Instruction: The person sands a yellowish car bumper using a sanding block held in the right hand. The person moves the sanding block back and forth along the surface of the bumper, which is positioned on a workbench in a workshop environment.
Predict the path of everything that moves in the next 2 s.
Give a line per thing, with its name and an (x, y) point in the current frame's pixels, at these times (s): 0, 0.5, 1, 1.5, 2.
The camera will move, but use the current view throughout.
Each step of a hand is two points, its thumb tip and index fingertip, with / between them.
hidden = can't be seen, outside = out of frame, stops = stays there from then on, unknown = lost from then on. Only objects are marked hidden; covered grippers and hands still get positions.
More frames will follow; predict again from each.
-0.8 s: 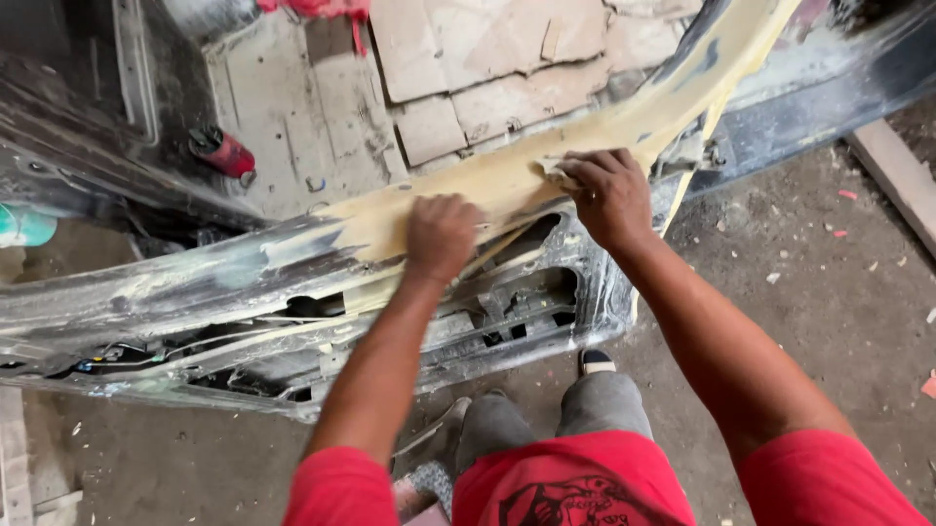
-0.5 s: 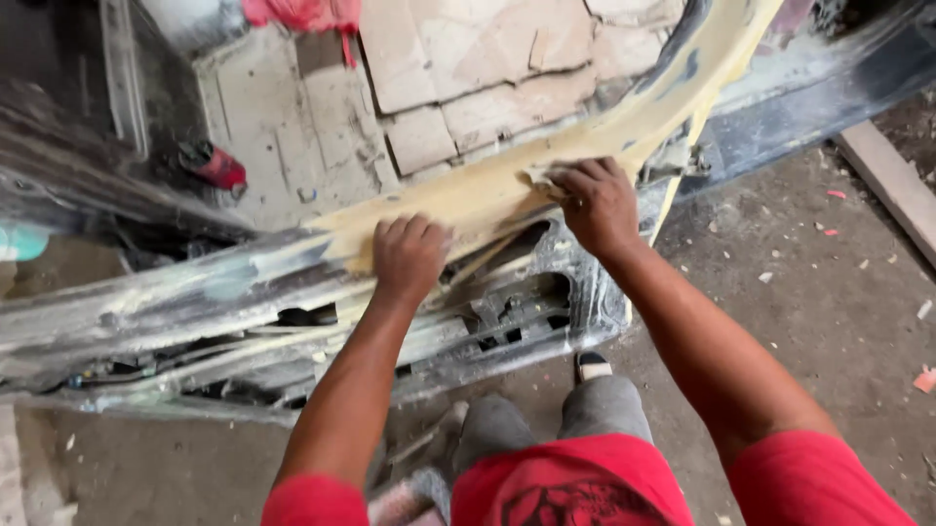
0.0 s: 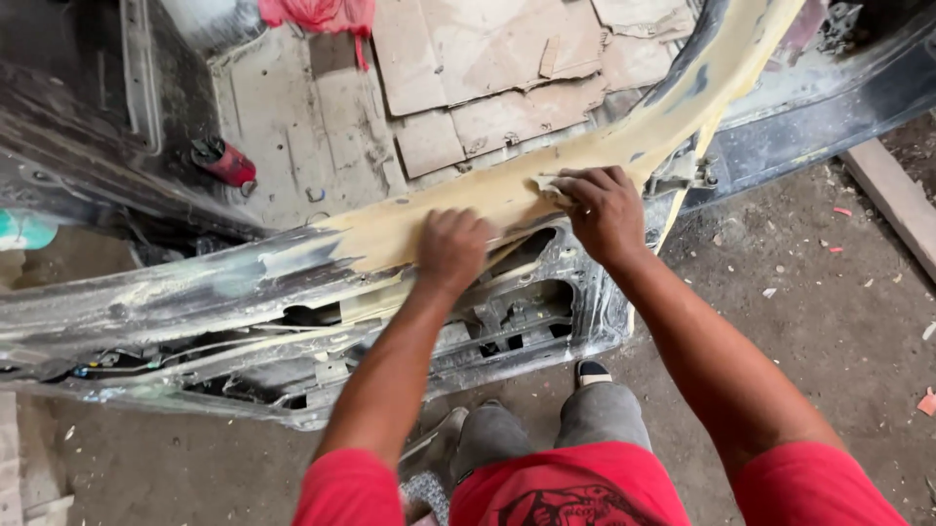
small sanding pad: (462, 244) (480, 227) (413, 257) (438, 237) (479, 231)
left hand: (491, 228)/(479, 235) (502, 214)/(495, 223) (458, 233)/(442, 235) (469, 227)/(450, 229) (499, 219)/(486, 224)

